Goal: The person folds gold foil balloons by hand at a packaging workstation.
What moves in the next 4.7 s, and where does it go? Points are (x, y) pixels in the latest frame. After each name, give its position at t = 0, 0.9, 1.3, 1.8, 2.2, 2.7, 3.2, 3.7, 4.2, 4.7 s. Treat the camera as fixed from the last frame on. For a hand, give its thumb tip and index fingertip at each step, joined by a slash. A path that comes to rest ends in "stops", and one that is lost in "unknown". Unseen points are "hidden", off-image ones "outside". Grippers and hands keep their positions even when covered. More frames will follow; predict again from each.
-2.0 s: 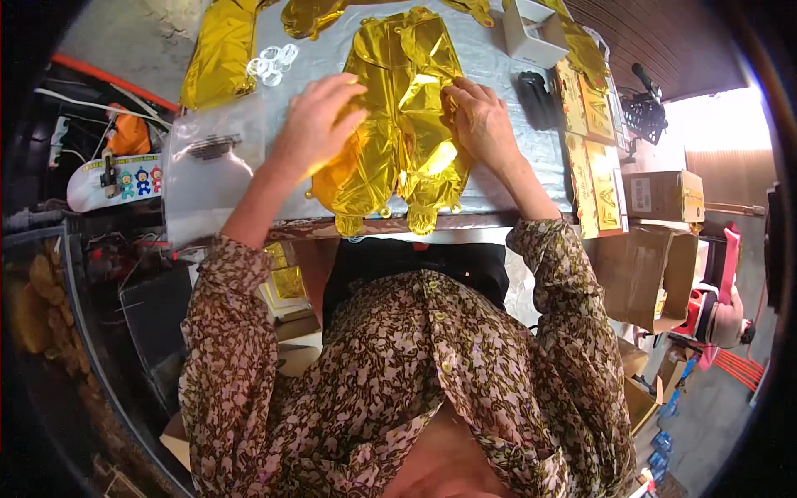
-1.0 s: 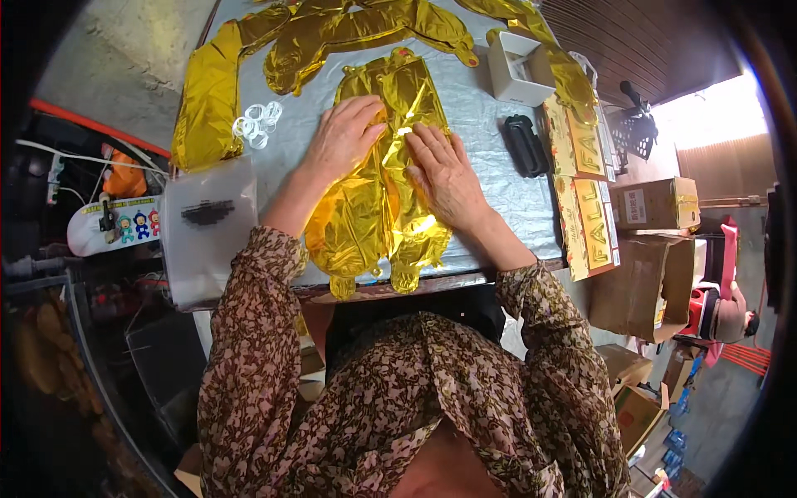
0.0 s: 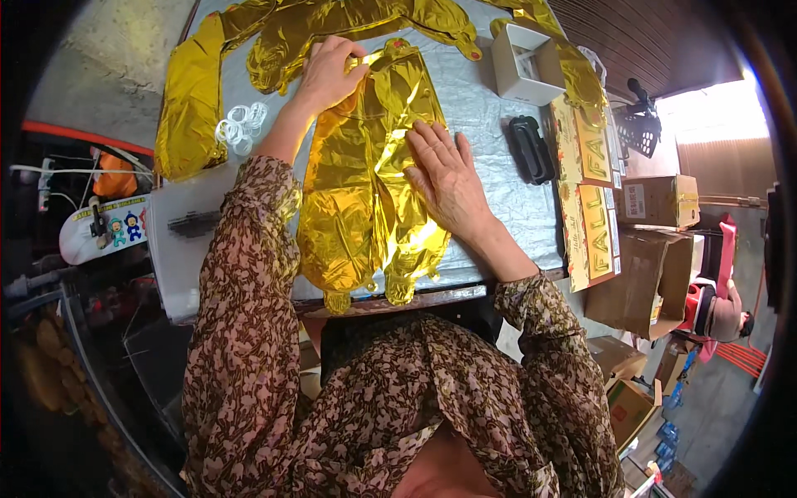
left hand: (363, 67)/(359, 55) (417, 73)/(425, 68) (421, 72)/(424, 67) (411, 72)/(413, 57) (418, 100)/(421, 88) (411, 102)/(410, 89) (416, 98)/(416, 81) (378, 144)/(382, 115) (367, 187)/(374, 128) (375, 191)/(366, 151)
right hand: (411, 171)/(414, 131) (407, 135)/(409, 100) (385, 153)/(398, 108) (377, 173)/(391, 122) (376, 170)/(392, 121) (372, 252)/(376, 194) (443, 167)/(429, 140) (415, 185)/(409, 154) (413, 190)/(406, 156) (407, 193)/(401, 158)

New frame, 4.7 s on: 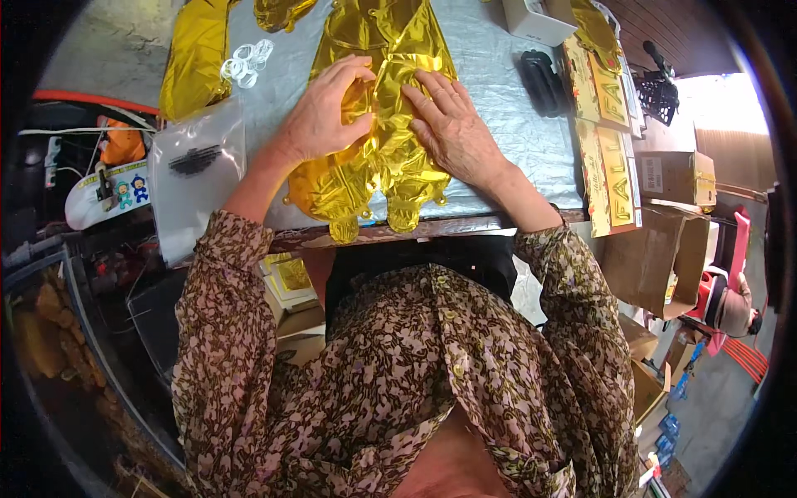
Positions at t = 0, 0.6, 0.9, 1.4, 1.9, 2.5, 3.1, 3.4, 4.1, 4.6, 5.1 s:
gold foil balloon: (377, 112) (376, 103) (380, 104) (378, 105) (385, 104) (385, 109) (384, 104) (377, 110) (389, 110) (395, 108) (371, 107)
left hand: (381, 117)/(372, 79) (355, 115)/(357, 72) (355, 116)/(361, 75) (420, 31)/(431, 17) (417, 28)/(427, 9) (417, 29)/(427, 10) (424, 71)/(425, 48) (409, 85)/(409, 54) (419, 88)/(416, 57) (420, 86)/(420, 55) (311, 111)/(288, 102)
right hand: (415, 121)/(409, 85) (412, 121)/(406, 85) (411, 125)/(407, 90) (409, 129)/(406, 93) (394, 159)/(397, 109) (449, 154)/(439, 121) (448, 155)/(439, 123) (448, 105)/(437, 93) (427, 20)/(417, 15) (436, 36)/(453, 38) (400, 111)/(386, 96)

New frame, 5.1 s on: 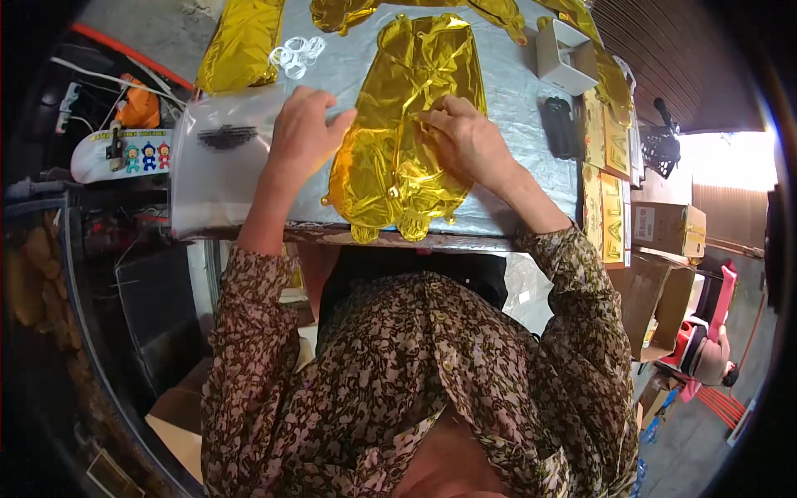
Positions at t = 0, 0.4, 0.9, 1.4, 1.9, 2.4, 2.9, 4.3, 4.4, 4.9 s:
gold foil balloon: (406, 124) (407, 129) (402, 127) (408, 125) (416, 128) (423, 129) (416, 128) (441, 128) stops
left hand: (350, 116)/(329, 103) (371, 129)/(342, 125) (395, 78)/(343, 67) (402, 84)/(360, 59) (395, 127)/(394, 108) (391, 108)/(406, 83) (387, 101)/(391, 77) (433, 140)/(421, 90) (427, 122)/(421, 84) (423, 74)/(425, 53)
right hand: (432, 134)/(422, 117) (436, 138)/(416, 119) (429, 139)/(412, 121) (429, 141)/(414, 119) (436, 145)/(414, 124) (444, 144)/(421, 123) (439, 138)/(413, 107) (452, 142)/(440, 117) (452, 145)/(439, 118) (455, 149)/(442, 123)

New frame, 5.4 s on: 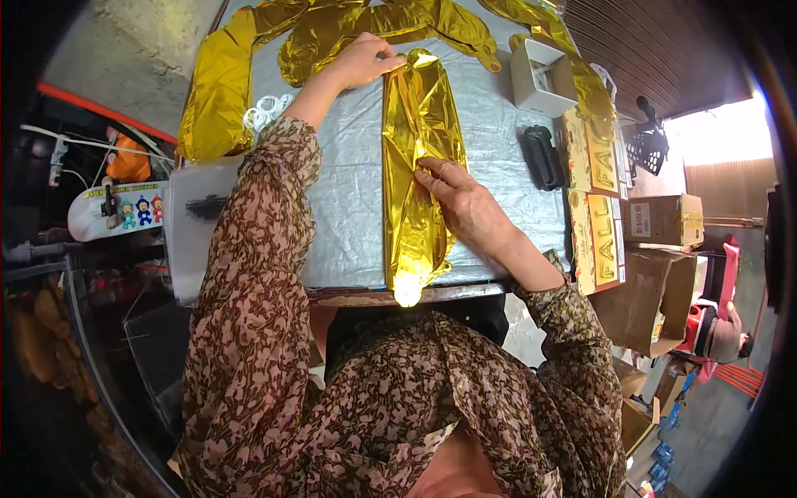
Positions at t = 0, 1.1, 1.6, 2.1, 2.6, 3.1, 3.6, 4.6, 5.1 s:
gold foil balloon: (420, 173) (422, 174) (419, 169) (423, 171) (423, 171) (419, 174) (422, 175) (427, 189) (425, 143)
left hand: (399, 63)/(391, 57) (394, 105)/(389, 85) (390, 107)/(387, 76) (396, 109)/(392, 80) (393, 110)/(390, 80) (381, 108)/(381, 79) (394, 190)/(412, 179) (401, 196)/(409, 185) (399, 183)/(397, 171)
right hand: (443, 200)/(419, 173) (444, 204)/(418, 173) (447, 195)/(414, 162) (399, 241)/(379, 193) (452, 210)/(424, 189) (442, 194)/(422, 171) (444, 190)/(421, 171) (481, 187)/(458, 173) (459, 184)/(458, 176)

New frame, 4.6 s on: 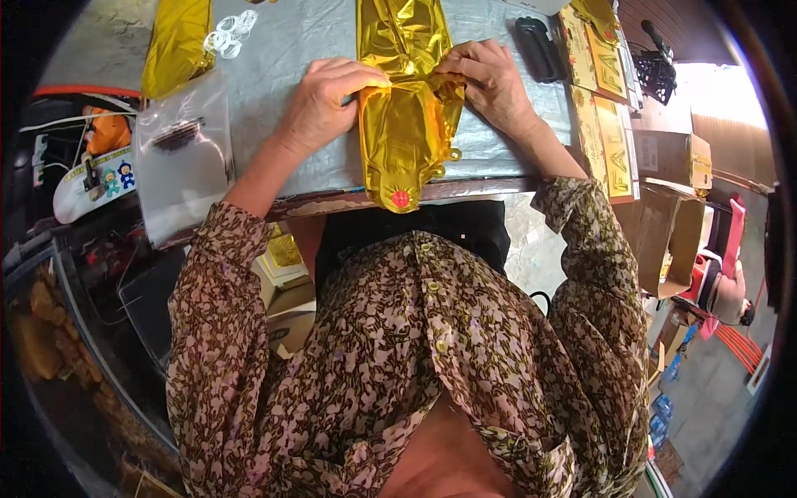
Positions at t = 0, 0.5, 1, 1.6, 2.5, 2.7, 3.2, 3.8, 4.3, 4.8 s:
gold foil balloon: (406, 85) (400, 37) (403, 25) (413, 75) (412, 38) (411, 37) (413, 41) (423, 42) (427, 44) (429, 43)
left hand: (376, 93)/(384, 81) (374, 80)/(371, 70) (385, 75)/(369, 62) (382, 112)/(385, 98) (377, 101)/(359, 99) (377, 97)/(355, 99) (377, 88)/(358, 88) (381, 88)/(366, 88) (409, 61)/(392, 39) (421, 34)/outside
right hand: (470, 83)/(442, 67) (443, 77)/(441, 70) (445, 78)/(450, 76) (443, 123)/(418, 93) (439, 100)/(445, 87) (459, 99)/(470, 95) (460, 94)/(470, 97) (400, 146)/(398, 93) (403, 152)/(406, 100) (424, 153)/(414, 102)

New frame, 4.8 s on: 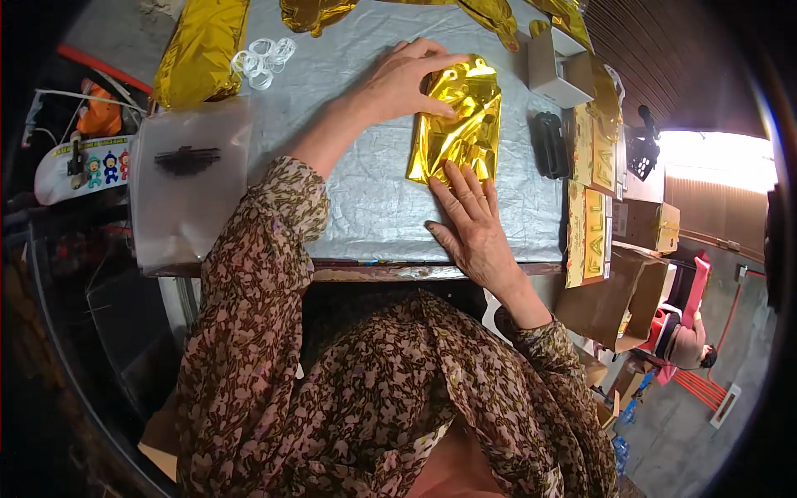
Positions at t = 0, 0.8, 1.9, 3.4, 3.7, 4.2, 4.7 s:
left hand: (450, 109)/(455, 65) (433, 65)/(451, 43) (436, 60)/(431, 55) (428, 140)/(405, 126) (429, 138)/(404, 129) (432, 138)/(405, 130) (432, 132)/(410, 128)
right hand: (431, 227)/(433, 179) (436, 228)/(437, 180) (439, 226)/(438, 178) (417, 216)/(432, 163) (491, 173)/(500, 168) (492, 162)/(499, 161) (488, 152)/(496, 153)

